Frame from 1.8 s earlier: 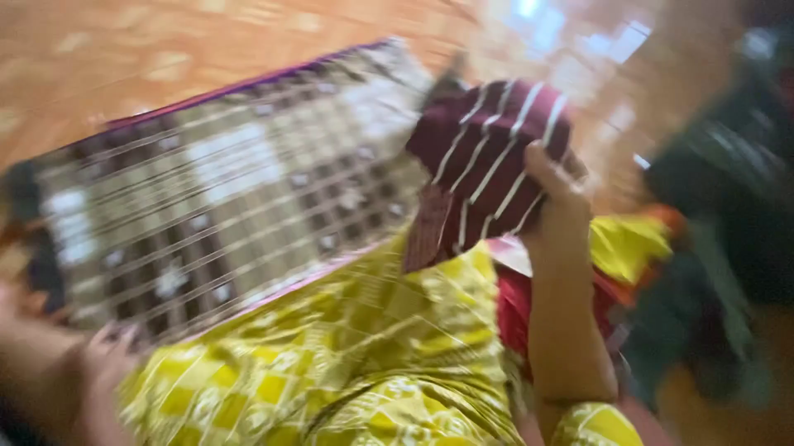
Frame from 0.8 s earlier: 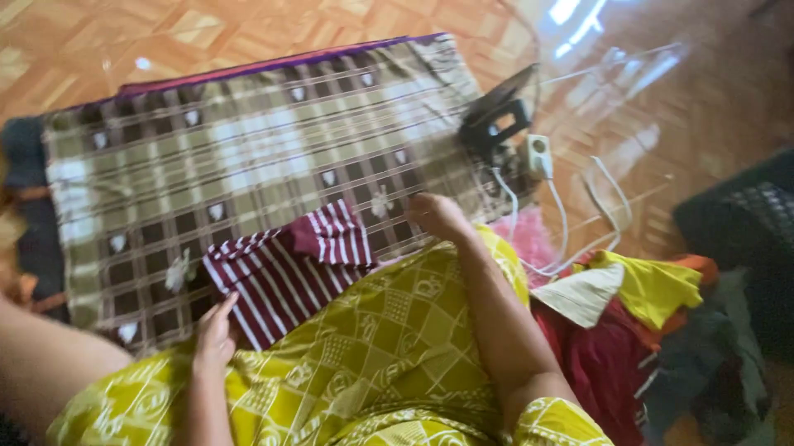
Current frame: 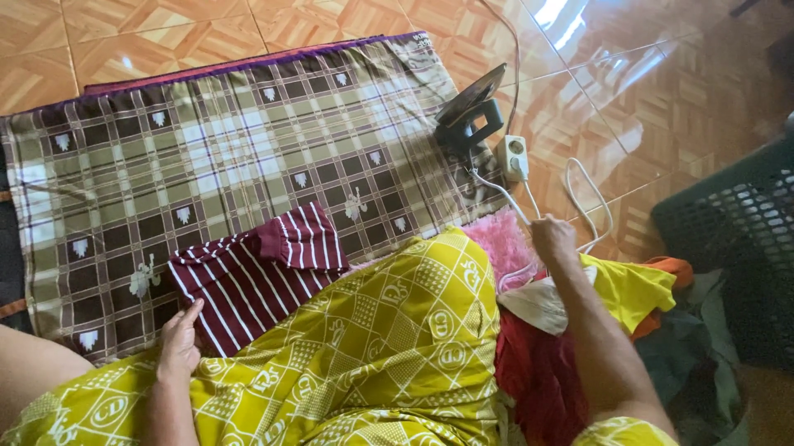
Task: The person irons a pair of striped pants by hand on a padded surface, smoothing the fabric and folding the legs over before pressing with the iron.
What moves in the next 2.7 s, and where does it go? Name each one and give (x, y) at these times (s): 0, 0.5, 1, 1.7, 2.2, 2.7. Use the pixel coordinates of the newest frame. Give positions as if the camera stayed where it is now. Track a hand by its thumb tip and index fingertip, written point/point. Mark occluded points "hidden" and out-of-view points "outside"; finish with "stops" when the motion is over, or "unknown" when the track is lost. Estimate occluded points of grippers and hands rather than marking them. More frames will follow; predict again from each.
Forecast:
maroon pants with white stripes: (256, 275) (256, 275) (264, 272) (368, 215) (367, 188) (366, 170)
white iron power cord: (564, 235) (571, 235) (545, 250) stops
left hand: (203, 301)/(198, 300) (197, 301)/(193, 309) (213, 294)/(212, 301) (220, 307)/(231, 299) (293, 304)/(336, 313) (164, 330)/(157, 325)
right hand: (541, 230)/(539, 232) (549, 253)/(551, 251) (285, 278)/(296, 243) (441, 191)/(454, 149) unknown

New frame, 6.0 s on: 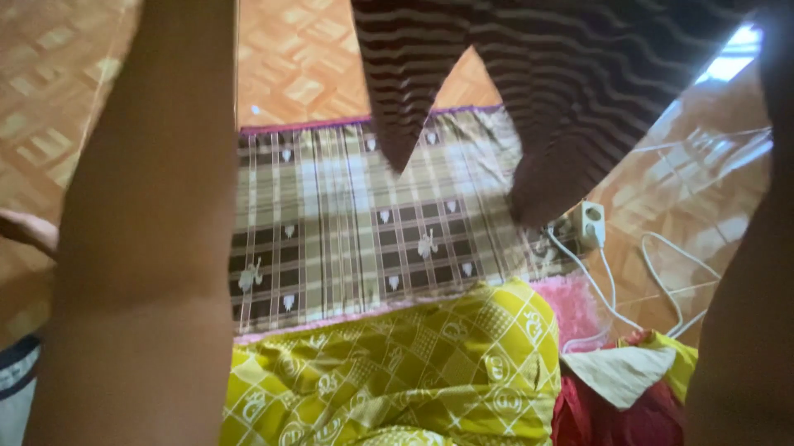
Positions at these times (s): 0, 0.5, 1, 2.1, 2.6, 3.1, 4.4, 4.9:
maroon pants with white stripes: (533, 62) (312, 242) (305, 235) (316, 245) (320, 243) (314, 247) (330, 235) (337, 231)
right hand: (523, 92)/(494, 40) (252, 378)/(257, 385) (457, 225)/(464, 237) (497, 235)/(501, 229) (493, 236)/(493, 232) (483, 243)/(489, 234) (525, 218)/(534, 213) (519, 192)/(527, 176)

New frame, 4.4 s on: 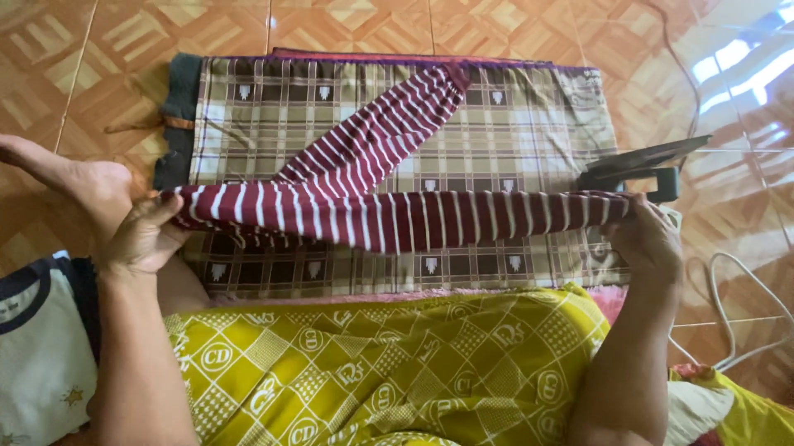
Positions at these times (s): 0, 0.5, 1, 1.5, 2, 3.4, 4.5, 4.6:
left hand: (184, 197)/(195, 187) (196, 167)/(206, 172) (229, 257)/(230, 248) (255, 254)/(244, 254) (255, 243)/(254, 251) (259, 269)/(248, 263) (268, 272)/(247, 262) (269, 272)/(245, 266)
right hand: (598, 222)/(608, 218) (600, 191)/(611, 171) (588, 218)/(591, 223) (561, 219)/(563, 223) (546, 210)/(556, 214) (540, 223)/(547, 216) (473, 252)/(471, 239) (469, 256)/(467, 245)

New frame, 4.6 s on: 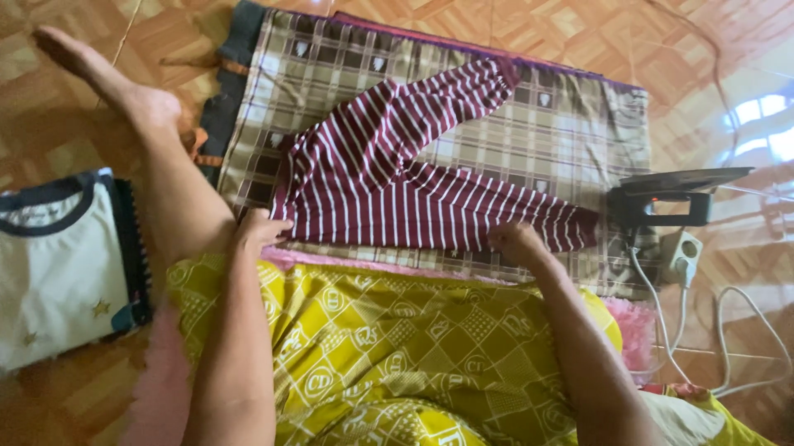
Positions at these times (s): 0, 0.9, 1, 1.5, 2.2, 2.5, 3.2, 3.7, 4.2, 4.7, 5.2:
maroon pants with white stripes: (399, 186) (395, 188) (395, 198) (398, 188) (397, 181) (407, 165) (435, 221) (432, 220) (438, 208) (435, 210) (431, 206)
left hand: (294, 227)/(270, 217) (286, 177)/(269, 179) (284, 180)/(269, 181) (288, 178)/(275, 177) (287, 169)/(278, 174) (274, 158)/(272, 162) (295, 206)/(282, 202) (304, 167)/(294, 167) (285, 136)/(297, 142) (284, 162)/(278, 158) (290, 196)/(281, 187)
right hand: (489, 246)/(488, 236) (502, 63)/(508, 86) (509, 78)/(511, 88) (504, 63)/(513, 74) (504, 67)/(509, 62) (580, 67)/(593, 53) (585, 238)/(592, 246) (598, 232)/(606, 230) (633, 214)/(630, 213) (616, 201)/(622, 198) (607, 210)/(609, 210)

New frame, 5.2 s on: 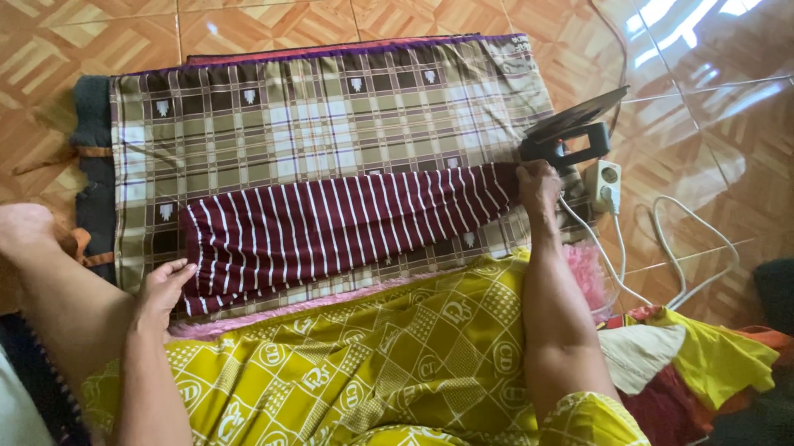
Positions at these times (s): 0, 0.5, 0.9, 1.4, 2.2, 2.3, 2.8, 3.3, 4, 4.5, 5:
left hand: (195, 269)/(186, 261) (187, 284)/(177, 275) (180, 298)/(175, 292) (214, 286)/(198, 279) (220, 292)/(214, 284) (214, 284)/(206, 281) (197, 293)/(177, 291) (250, 266)/(252, 257) (213, 277)/(210, 286) (221, 285)/(208, 288) (240, 289)/(239, 282)
right hand: (520, 168)/(523, 167) (508, 182)/(510, 180) (470, 208)/(472, 206) (307, 295)/(305, 290) (237, 255)/(234, 250) (237, 256)/(234, 251) (230, 255)/(231, 247) (232, 266)/(234, 260) (236, 297)/(233, 297) (367, 252)/(365, 250) (375, 268)/(371, 261)

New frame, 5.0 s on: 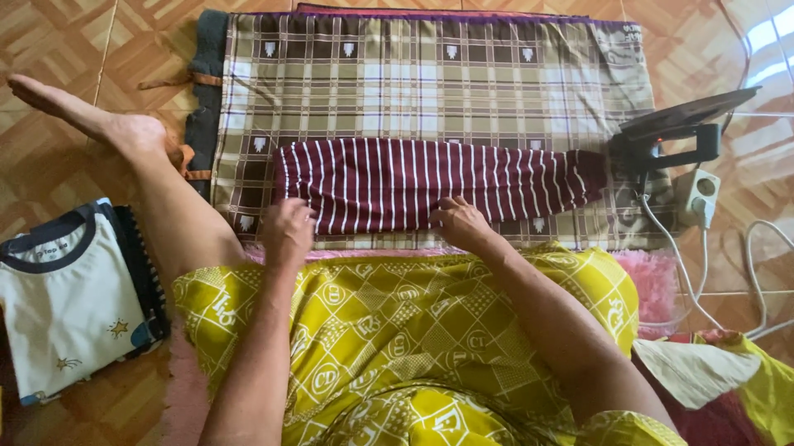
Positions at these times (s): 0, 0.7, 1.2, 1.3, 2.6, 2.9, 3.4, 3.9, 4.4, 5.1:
left hand: (309, 221)/(310, 213) (346, 238)/(351, 243) (342, 237)/(347, 241) (342, 238)/(347, 242) (330, 145)/(330, 135) (331, 155)/(330, 160) (328, 162)/(336, 158) (336, 159)/(355, 148) (356, 159)/(365, 156) (327, 152)/(329, 155)
right hand: (435, 228)/(432, 221) (380, 142)/(379, 144) (367, 151)/(365, 146) (361, 152)/(357, 146) (455, 155)/(459, 146) (435, 155)/(431, 143) (426, 154)/(428, 145) (423, 167)/(423, 163) (421, 164)/(422, 156) (423, 148)/(425, 143)

